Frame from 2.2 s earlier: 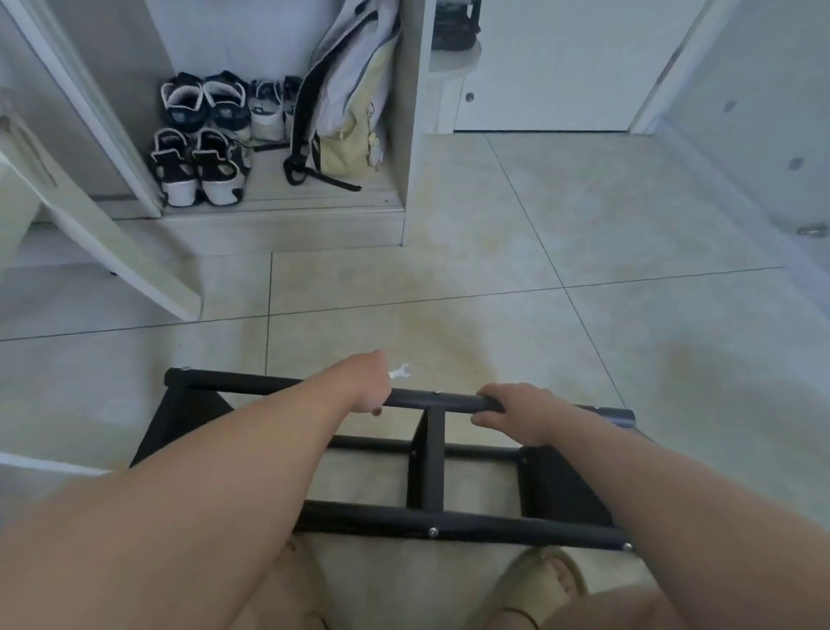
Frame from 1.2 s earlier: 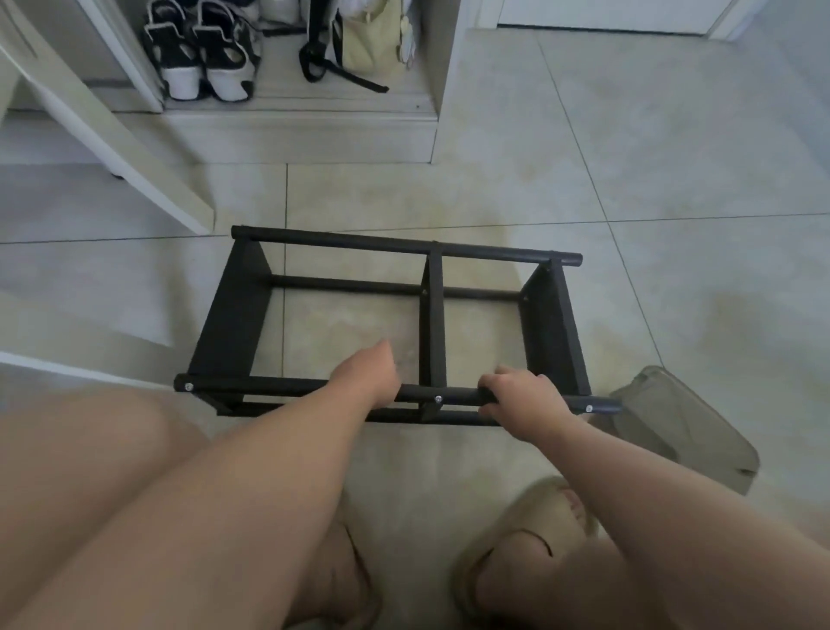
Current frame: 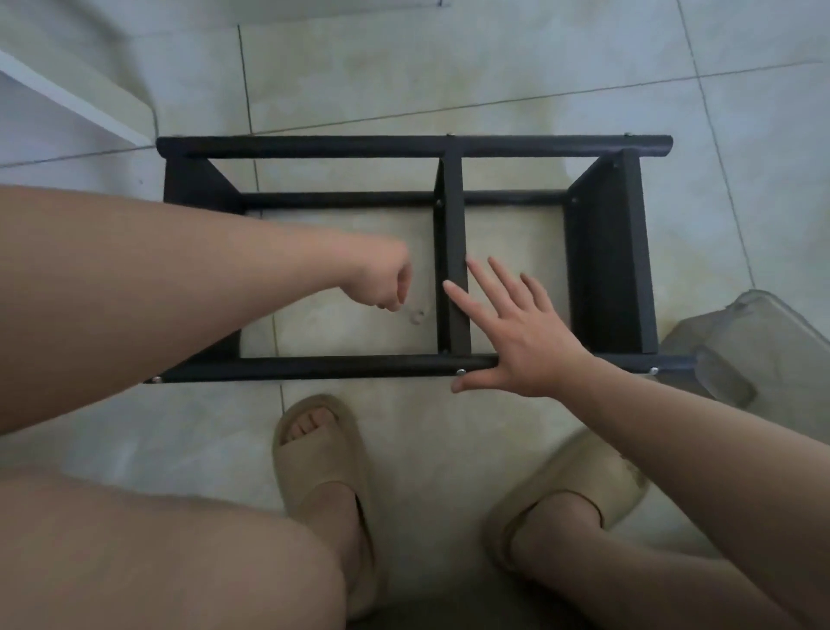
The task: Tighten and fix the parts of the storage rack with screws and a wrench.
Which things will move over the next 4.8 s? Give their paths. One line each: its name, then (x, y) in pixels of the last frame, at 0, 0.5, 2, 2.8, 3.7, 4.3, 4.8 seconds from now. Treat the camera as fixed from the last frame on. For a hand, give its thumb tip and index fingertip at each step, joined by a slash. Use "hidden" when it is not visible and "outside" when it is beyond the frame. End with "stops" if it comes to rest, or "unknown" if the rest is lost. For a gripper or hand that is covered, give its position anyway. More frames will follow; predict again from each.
small silver wrench: (409, 312) (430, 349) (441, 318) (440, 320) (438, 328) (436, 338) (436, 340)
left hand: (399, 304)/(399, 305) (422, 344)/(429, 341) (443, 313)/(443, 317) (436, 316)/(440, 322) (429, 325)/(432, 328) (427, 340)/(430, 344) (431, 343)/(432, 346)
right hand: (448, 383)/(449, 279) (446, 369)/(451, 281) stops

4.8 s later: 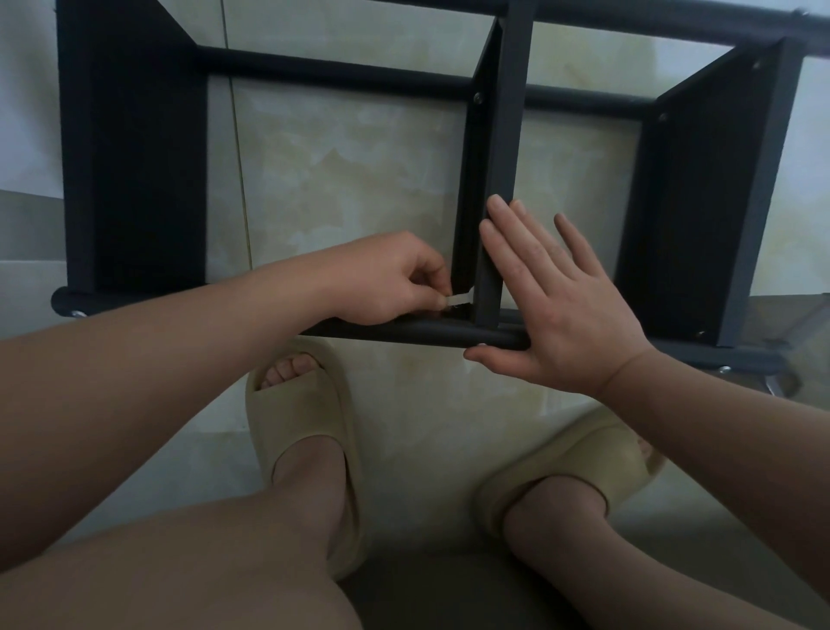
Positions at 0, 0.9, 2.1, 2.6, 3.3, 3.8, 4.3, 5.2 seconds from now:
small silver wrench: (456, 300) (468, 257) (469, 267) (465, 271) (460, 280) (456, 289) (457, 302) (467, 278)
left hand: (449, 302)/(451, 308) (470, 246)/(466, 239) (469, 256)/(470, 269) (462, 256)/(465, 271) (446, 270)/(451, 282) (442, 286)/(445, 296) (447, 305)/(444, 316) (470, 263)/(465, 267)

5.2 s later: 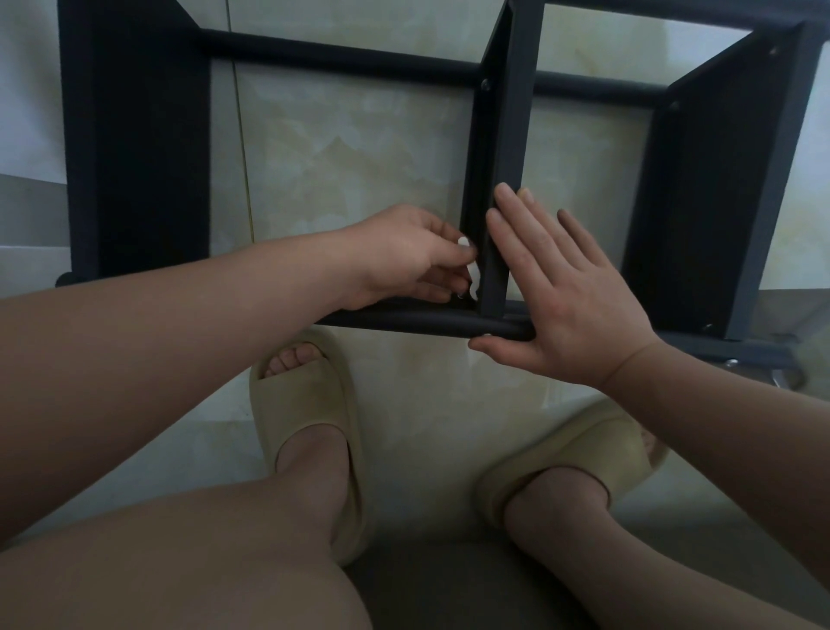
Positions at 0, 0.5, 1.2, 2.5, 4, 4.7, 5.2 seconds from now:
small silver wrench: (472, 268) (474, 249) (474, 254) (463, 276) (473, 263) (472, 242) (474, 248)
left hand: (475, 252)/(471, 257) (477, 242)/(475, 239) (477, 238)/(476, 244) (451, 268)/(452, 280) (476, 257)/(475, 257) (479, 248)/(478, 242) (478, 235)/(476, 244)

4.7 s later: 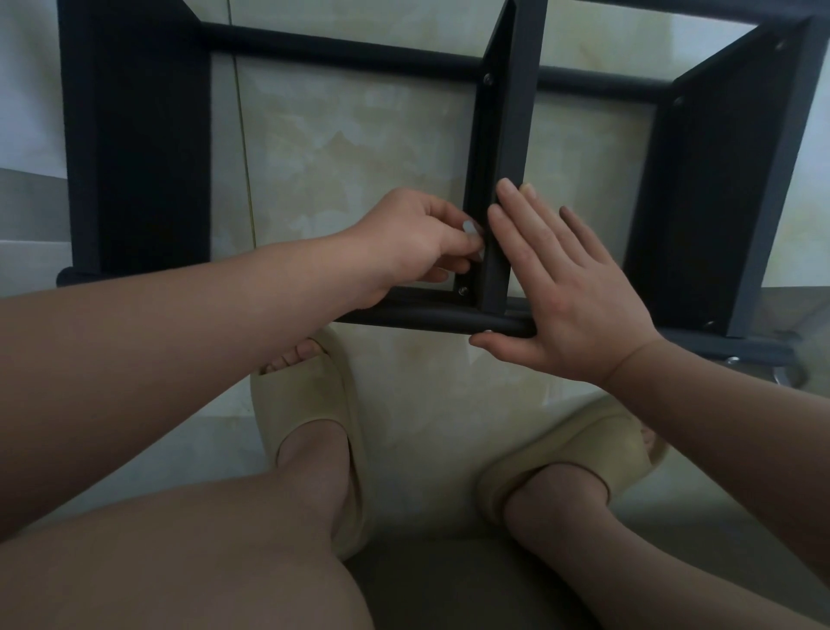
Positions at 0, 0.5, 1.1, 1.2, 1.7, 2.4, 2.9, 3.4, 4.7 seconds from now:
small silver wrench: (473, 238) (476, 244) (474, 256) (473, 256) (468, 265) (462, 277) (462, 287) (462, 282) (475, 249)
left hand: (481, 244)/(479, 238) (480, 231)/(478, 240) (473, 237)/(475, 252) (471, 239)/(473, 255) (458, 252)/(459, 268) (447, 279)/(452, 287) (451, 293)/(451, 299) (450, 267)/(459, 268) (482, 242)/(476, 246)

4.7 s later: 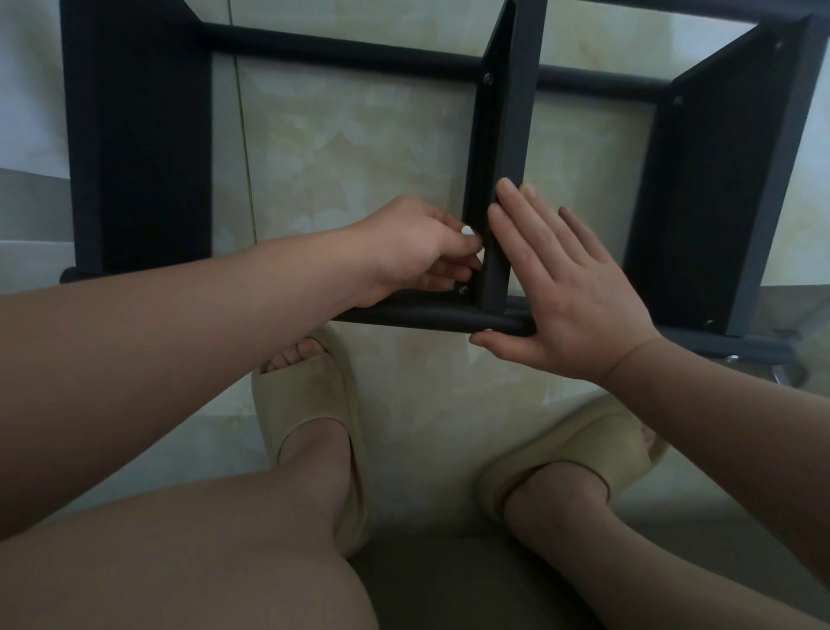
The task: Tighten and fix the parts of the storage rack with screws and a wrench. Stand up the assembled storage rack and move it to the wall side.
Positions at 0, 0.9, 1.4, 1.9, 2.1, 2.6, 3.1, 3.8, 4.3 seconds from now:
small silver wrench: (475, 248) (468, 263) (467, 271) (464, 280) (465, 287) (447, 272) (539, 188) outside (811, 384)
left hand: (482, 241)/(476, 245) (461, 256)/(466, 265) (454, 267)/(461, 274) (451, 287)/(455, 293) (454, 293)/(452, 299) (436, 281)/(433, 287) (508, 215)/(514, 226) outside outside
right hand: (472, 322)/(503, 205) (472, 323)/(503, 203) (471, 323)/(503, 203) (473, 323)/(502, 203) (471, 323)/(503, 203) (470, 335)/(491, 208) (647, 295)/(697, 169) outside outside

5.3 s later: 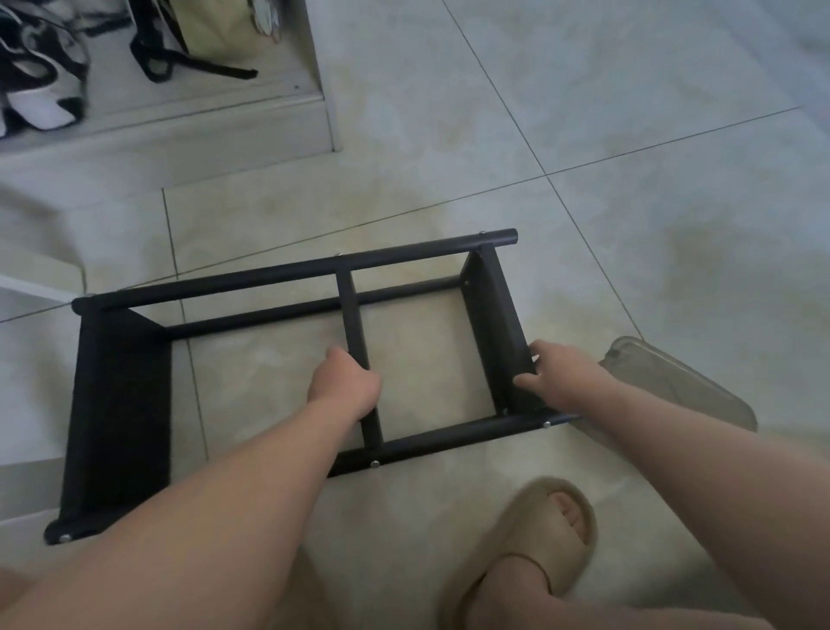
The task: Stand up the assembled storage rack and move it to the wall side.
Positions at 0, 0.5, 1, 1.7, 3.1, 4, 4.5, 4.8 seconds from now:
black three-tier storage rack: (359, 361) (364, 321) (381, 225) (448, 175) (412, 118) (422, 116) stops
left hand: (368, 376)/(349, 363) (376, 338)/(363, 334) (406, 249)/(385, 245) (367, 146)/(345, 160) (276, 141)/(206, 87) (341, 385)/(304, 332) (130, 362)/(40, 156) unknown
right hand: (516, 377)/(526, 362) (538, 310)/(545, 301) (652, 131)/(731, 100) outside outside (405, 380)/(408, 303) (536, 410)/(490, 78) unknown

